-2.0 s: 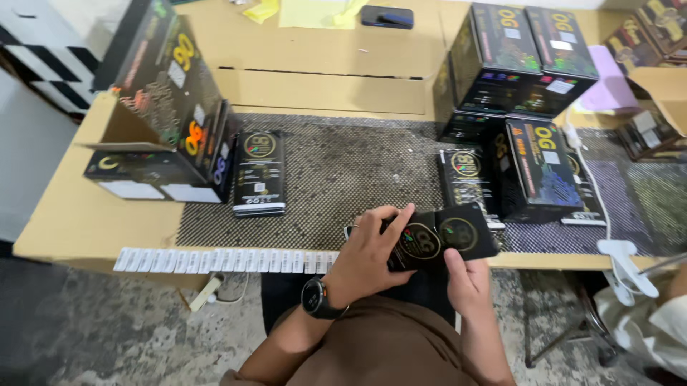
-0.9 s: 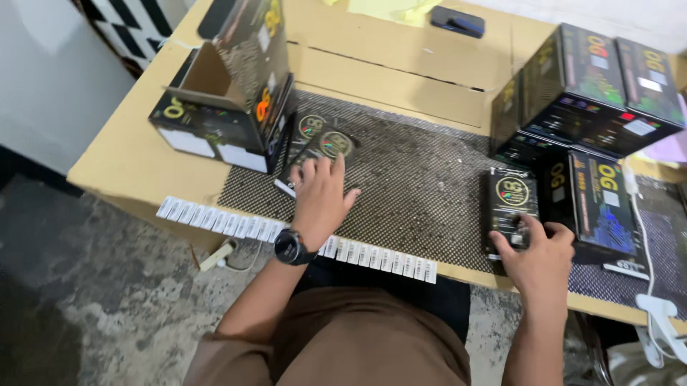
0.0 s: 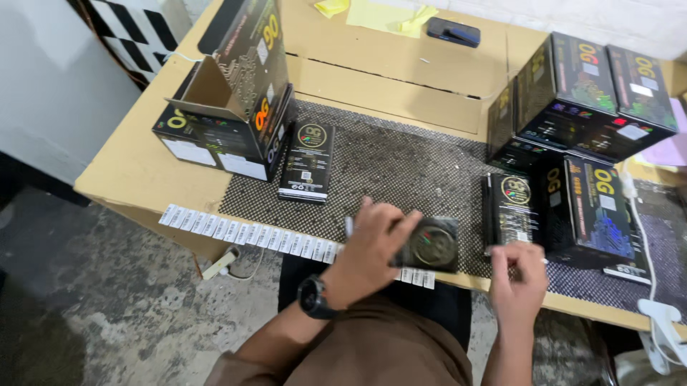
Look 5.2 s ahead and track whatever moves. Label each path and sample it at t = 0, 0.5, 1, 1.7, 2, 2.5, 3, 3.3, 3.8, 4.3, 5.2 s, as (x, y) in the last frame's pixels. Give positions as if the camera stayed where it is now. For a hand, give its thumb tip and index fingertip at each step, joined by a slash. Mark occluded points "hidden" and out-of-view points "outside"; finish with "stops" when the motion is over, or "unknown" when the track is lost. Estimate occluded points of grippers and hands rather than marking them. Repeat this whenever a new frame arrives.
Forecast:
black OG screen sleeve: (405, 241) (436, 269) (373, 212) (368, 207) stops
phone screen with flex cable: hidden hidden (513, 258) (411, 190) (408, 187) (416, 185) (388, 163) (394, 173) (413, 211) (409, 204) (437, 262)
left hand: (406, 260)/(418, 216) (421, 277)/(457, 251) (382, 237)/(396, 196) (414, 250)/(413, 193) (413, 253)/(405, 186) (417, 235)/(412, 186) (390, 203)/(394, 169) (396, 211)/(397, 175) (414, 264)/(402, 211) (409, 249)/(390, 210) (416, 308)/(431, 245)
right hand: (499, 248)/(491, 259) (468, 286)/(457, 283) (556, 267)/(547, 269) (429, 260)/(406, 249) (409, 250)/(410, 260) (412, 250)/(409, 252) (403, 300)/(401, 284) (425, 299)/(418, 288) (423, 273)/(420, 264) (393, 265)/(437, 218) (447, 274)/(443, 243)

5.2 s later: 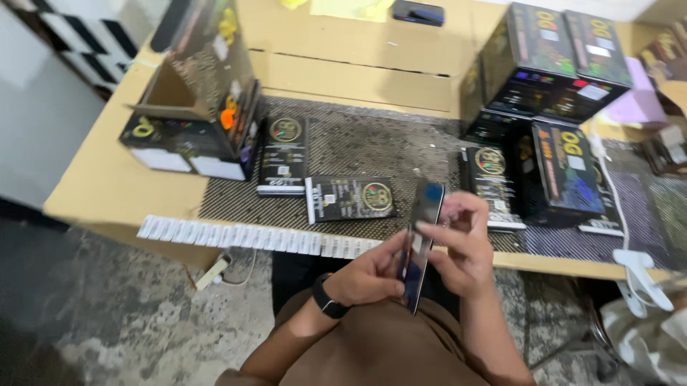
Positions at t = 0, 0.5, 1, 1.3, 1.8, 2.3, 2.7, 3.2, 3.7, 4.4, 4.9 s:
phone screen with flex cable: (421, 244) (429, 253) (421, 222) (421, 227) (406, 267) (421, 229) (419, 224) (411, 199) (395, 185) (399, 215) (401, 221)
clear printed protective film: hidden hidden hidden hidden hidden hidden hidden (411, 199) (401, 244) (400, 270) (401, 221)
left hand: (406, 292)/(415, 229) (409, 293)/(417, 228) (418, 280)/(429, 238) (424, 298)/(435, 288) (417, 256)/(425, 242) (402, 297)/(417, 271) (380, 241)/(389, 233) (398, 249)/(399, 236) (371, 234)/(369, 225) (340, 245)/(347, 215) (352, 244)/(361, 215)
right hand: (430, 255)/(423, 225) (472, 229)/(439, 192) (426, 213)/(432, 182) (425, 222)/(413, 182) (406, 272)/(398, 207) (421, 225)/(427, 195) (488, 222)/(458, 182) (450, 173)/(447, 175) (462, 259)/(459, 255) (461, 268)/(458, 266) (474, 240)/(476, 229)

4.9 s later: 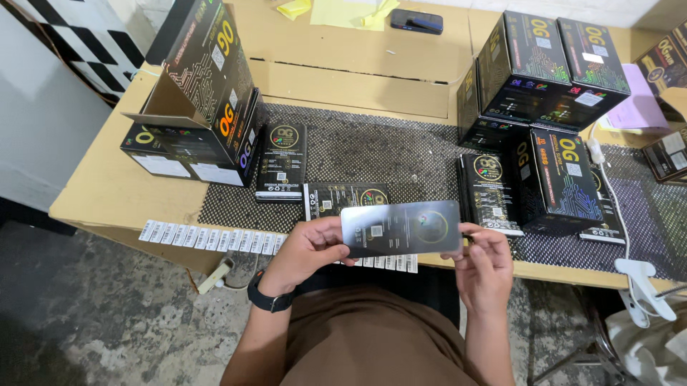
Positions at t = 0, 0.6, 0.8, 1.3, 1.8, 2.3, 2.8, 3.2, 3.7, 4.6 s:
phone screen with flex cable: (400, 228) (406, 248) (404, 245) (405, 243) (409, 250) (400, 245) (407, 200) (416, 212) (403, 208) (409, 213)
clear printed protective film: (400, 228) (406, 250) (404, 248) (408, 246) (411, 233) (406, 247) (407, 200) (416, 212) (403, 208) (409, 213)
left hand: (350, 251)/(360, 222) (350, 261)/(363, 235) (353, 262)/(362, 237) (352, 231)/(360, 239) (356, 230)/(367, 233) (348, 231)/(358, 235) (387, 245)/(380, 233) (387, 255)/(378, 241) (398, 254)/(381, 242) (404, 262)/(388, 247)
right hand: (473, 248)/(476, 236) (465, 274)/(466, 272) (466, 266)/(467, 264) (469, 238)/(468, 237) (474, 226)/(474, 222) (473, 256)/(472, 259) (388, 285)/(377, 244) (473, 216)/(451, 198) (402, 242)/(401, 240) (447, 228)/(414, 224)

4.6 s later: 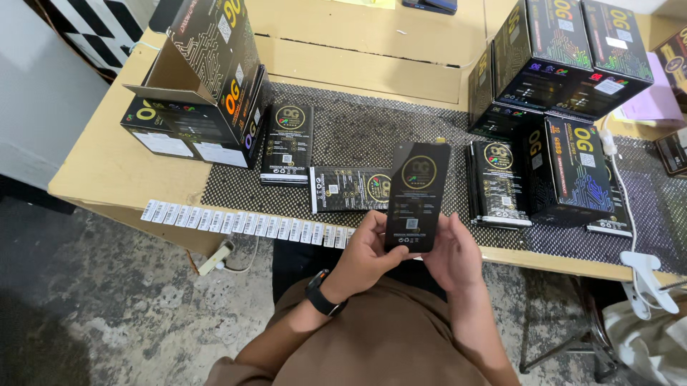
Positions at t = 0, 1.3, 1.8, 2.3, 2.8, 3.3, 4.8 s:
black OG screen sleeve: (355, 190) (355, 190) (355, 190) (355, 190) (355, 190) (357, 195) (400, 227)
phone screen with flex cable: (416, 198) (372, 199) (416, 224) (426, 235) (441, 223) (494, 247) (538, 236)
clear printed protective film: (416, 198) hidden hidden hidden (441, 223) (494, 247) (538, 236)
small white barcode sticker: hidden (438, 244) (418, 221) (426, 226) hidden hidden hidden
left hand: (410, 248)/(394, 233) (366, 232)/(371, 192) (397, 252)/(400, 212) (406, 262)/(411, 221) (425, 257)/(437, 216) (378, 220)/(377, 167) (431, 259)/(445, 197)
right hand: (454, 215)/(421, 211) (452, 261)/(442, 250) (408, 217)/(426, 212) (414, 224)/(487, 178) (441, 289)/(432, 231) (475, 262)/(476, 256) (502, 254)/(512, 250)

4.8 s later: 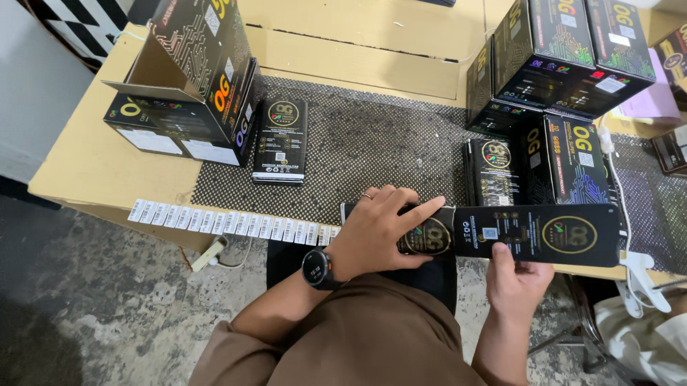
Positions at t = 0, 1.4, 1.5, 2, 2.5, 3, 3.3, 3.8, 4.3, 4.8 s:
black OG screen sleeve: (399, 231) (512, 176) (505, 178) stops
black OG screen sleeve: (280, 140) (280, 140) (280, 140) (279, 135) (313, 167) (388, 238) (398, 247) (338, 177) stops
phone screen with flex cable: hidden hidden hidden hidden hidden hidden hidden (471, 240) (412, 194) (402, 170)
left hand: (430, 259)/(444, 196) (474, 222)/(481, 202) (473, 216)/(483, 203) (329, 173)/(296, 144) (326, 194)/(306, 171) (375, 253)/(390, 214) (384, 256)/(399, 223) (376, 222)/(370, 179) (383, 245)/(403, 186) (399, 250)/(408, 167)
right hand: (500, 252)/(510, 248) (507, 207)/(522, 196) (498, 215)/(528, 200) (523, 226)/(520, 217) (461, 241)/(452, 237) (447, 242)/(434, 247) (435, 260)/(423, 255) (520, 232)/(502, 251) (469, 218)/(443, 223) (404, 239)/(400, 249)

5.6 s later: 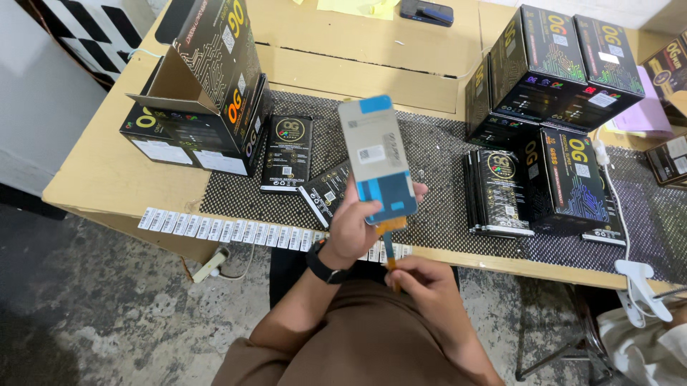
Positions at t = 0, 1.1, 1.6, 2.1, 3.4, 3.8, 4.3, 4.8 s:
phone screen with flex cable: (378, 160) (411, 191) (414, 194) (418, 221) (421, 220) (434, 223) (414, 257) (409, 247)
left hand: (382, 200)/(387, 159) (421, 241)/(413, 185) (423, 242)/(411, 190) (424, 274)/(425, 213) (411, 266)/(410, 201) (430, 284)/(447, 286) (420, 258)/(437, 258) (407, 227)/(410, 182)
right hand: (394, 271)/(387, 275) (412, 247)/(442, 194) (408, 249)/(448, 203) (426, 292)/(432, 251) (426, 213)/(457, 171) (437, 212)/(434, 174) (403, 250)/(411, 188) (410, 238)/(424, 186)

